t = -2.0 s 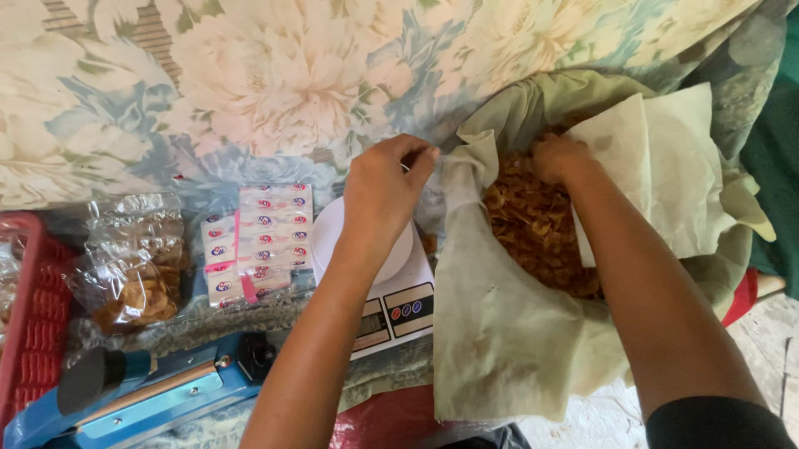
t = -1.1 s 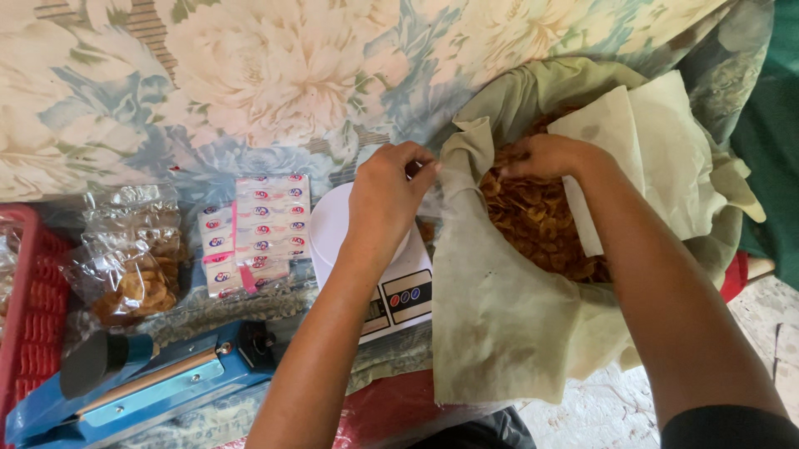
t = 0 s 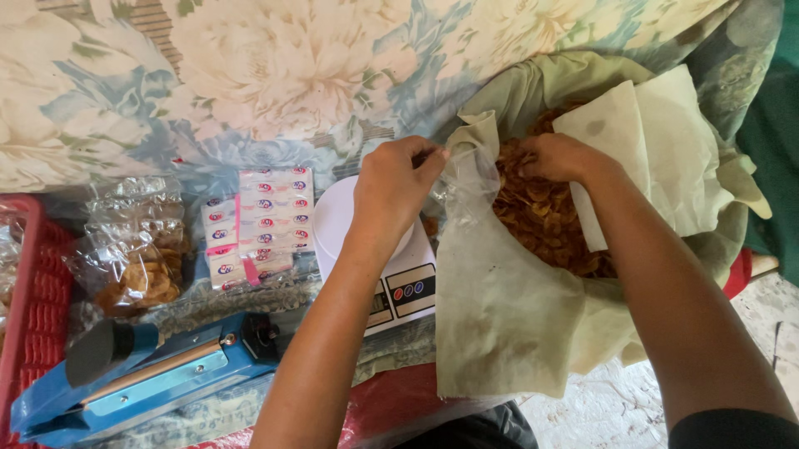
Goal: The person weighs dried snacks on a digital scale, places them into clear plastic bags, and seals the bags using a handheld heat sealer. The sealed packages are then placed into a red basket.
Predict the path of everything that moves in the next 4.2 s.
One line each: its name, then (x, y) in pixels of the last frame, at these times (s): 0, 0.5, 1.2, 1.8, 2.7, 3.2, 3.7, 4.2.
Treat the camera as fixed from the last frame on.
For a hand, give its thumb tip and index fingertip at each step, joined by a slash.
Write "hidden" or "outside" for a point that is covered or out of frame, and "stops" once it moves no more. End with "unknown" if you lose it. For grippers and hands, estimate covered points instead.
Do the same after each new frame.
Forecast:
clear plastic bag: (464, 181) (455, 180) (454, 179) (443, 189) (430, 188) (383, 194) stops
bunch of dried banana chips: hidden hidden (520, 104) (455, 164) (435, 196) (380, 201) stops
left hand: (443, 153)/(435, 154) (437, 154)/(427, 157) (438, 154)/(431, 155) (428, 147)/(428, 161) (410, 159)/(402, 163) (364, 163)/(363, 176) (368, 167)/(373, 173) (369, 176)/(374, 183)
right hand: (525, 175)/(523, 153) (520, 176)/(525, 146) (528, 115)/(515, 94) (461, 184)/(441, 157) (446, 157)/(408, 130) (469, 112)/(455, 83) (513, 173)/(505, 148) (514, 166)/(513, 146)

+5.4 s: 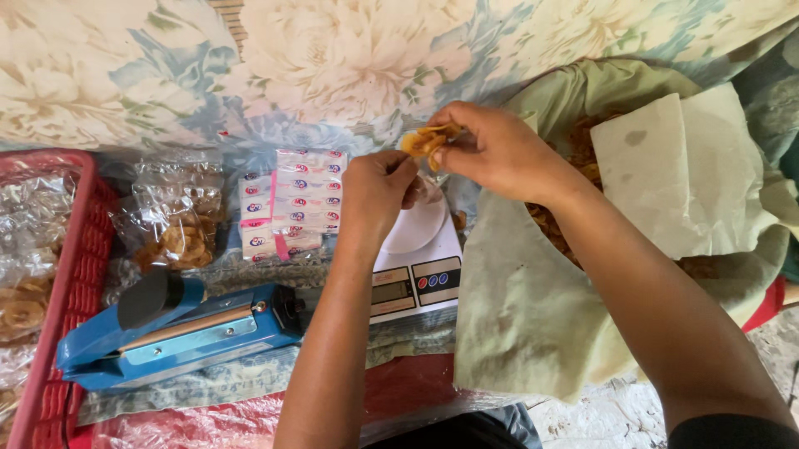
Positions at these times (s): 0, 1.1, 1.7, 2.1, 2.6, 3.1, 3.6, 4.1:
clear plastic bag: (426, 187) (417, 184) (413, 173) (401, 173) (396, 168) (403, 174) stops
left hand: (413, 159)/(419, 173) (393, 153)/(400, 155) (378, 153)/(373, 156) (371, 146)/(366, 149) (371, 149)/(370, 151) (380, 147)/(382, 155) (381, 155)/(381, 162) (384, 159)/(383, 164)
right hand: (435, 156)/(428, 131) (419, 149)/(395, 133) (428, 151)/(421, 141) (426, 150)/(423, 142) (436, 149)/(422, 128) (563, 167)/(557, 154) (570, 158)/(564, 150) (595, 183)/(602, 178)

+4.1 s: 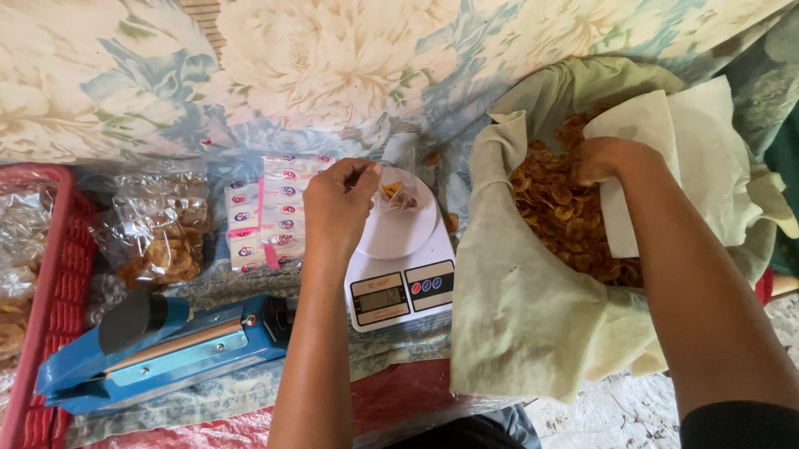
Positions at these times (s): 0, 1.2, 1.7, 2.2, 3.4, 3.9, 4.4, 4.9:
clear plastic bag: (397, 186) (401, 188) (398, 190) (395, 193) stops
bunch of dried banana chips: hidden hidden (547, 137) (377, 151) hidden hidden hidden hidden
right hand: (588, 181)/(595, 177) (540, 167)/(533, 151) (563, 135)/(554, 137) (395, 154)/(396, 141) (412, 181)/(414, 173) (526, 105)/(519, 89) (554, 169)/(554, 155) (520, 121)/(514, 116)

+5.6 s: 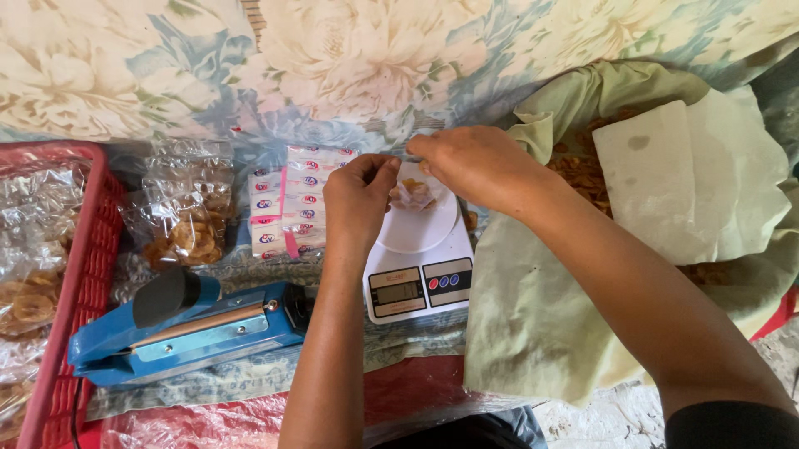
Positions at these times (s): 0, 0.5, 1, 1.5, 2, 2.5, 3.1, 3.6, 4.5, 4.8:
dried banana chip: hidden hidden hidden hidden hidden (502, 151) (401, 171) hidden hidden hidden
left hand: (394, 160)/(396, 164) (395, 161)/(394, 162) (399, 164)/(400, 166) (398, 164)/(398, 165) (397, 166)/(399, 167) (398, 176)/(387, 169) (381, 179)/(376, 170) (385, 180)/(382, 170) (368, 169)/(364, 160) (383, 191)/(376, 175)
right hand: (429, 170)/(423, 157) (571, 137)/(559, 131) (575, 192)/(563, 161) (570, 187)/(572, 180) (567, 188)/(575, 177) (512, 148)/(505, 134) (419, 172)/(418, 160) (409, 192)/(409, 186) (424, 166)/(424, 160) (437, 202)/(423, 193)

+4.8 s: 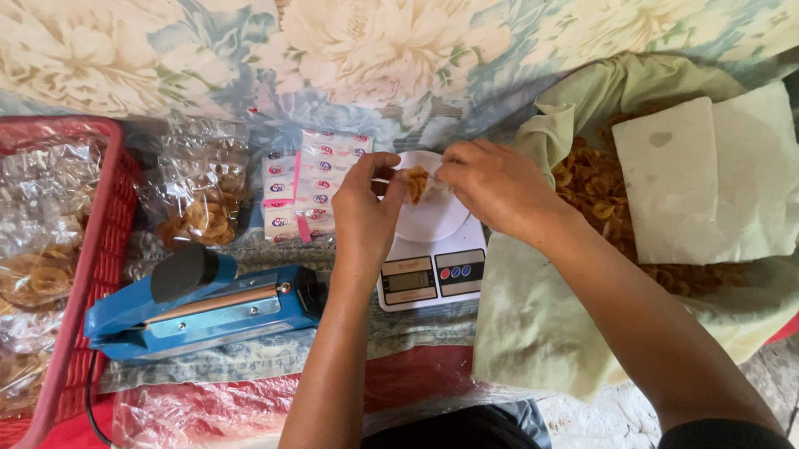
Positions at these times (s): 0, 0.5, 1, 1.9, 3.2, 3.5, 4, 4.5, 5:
dried banana chip: hidden hidden hidden hidden (407, 214) (415, 202) (425, 192) hidden hidden
left hand: (401, 175)/(395, 159) (406, 185)/(389, 171) (364, 190)/(343, 166) (382, 205)/(361, 180) (398, 213)/(398, 207) (407, 203)/(406, 203) (419, 212)/(404, 196) (370, 200)/(365, 175) (376, 201)/(373, 180)
right hand: (455, 189)/(441, 179) (453, 212)/(426, 198) (592, 122)/(583, 103) (614, 174)/(612, 153) (420, 223)/(417, 204) (427, 200)/(428, 193) (471, 183)/(464, 164) (618, 172)/(602, 167) (565, 179)/(564, 152)

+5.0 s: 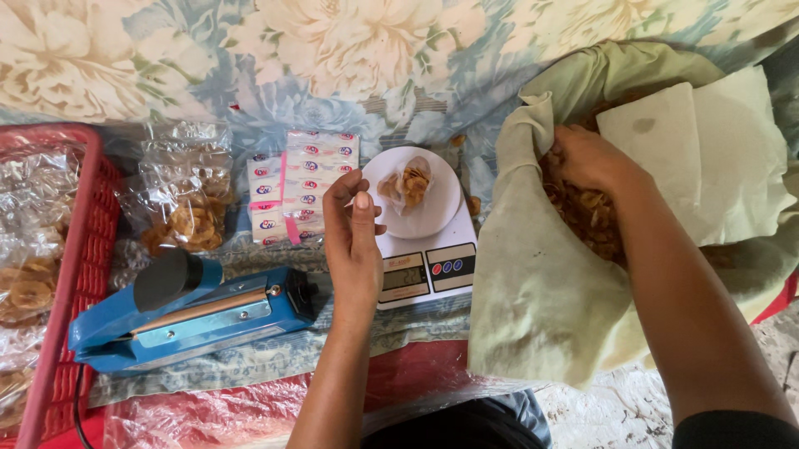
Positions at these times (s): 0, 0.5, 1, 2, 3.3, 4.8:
dried banana chip: hidden hidden (543, 147) (405, 182) (400, 179) (408, 182)
left hand: (361, 197)/(358, 176) (359, 199)/(358, 180) (413, 189)/(410, 171) (397, 179)/(398, 169) (399, 192)/(390, 168) (396, 197)/(386, 198)
right hand: (551, 166)/(549, 139) (583, 148)/(570, 142) (564, 135)/(549, 135) (427, 181)/(409, 176) (408, 183)/(403, 163) (497, 141)/(491, 131)

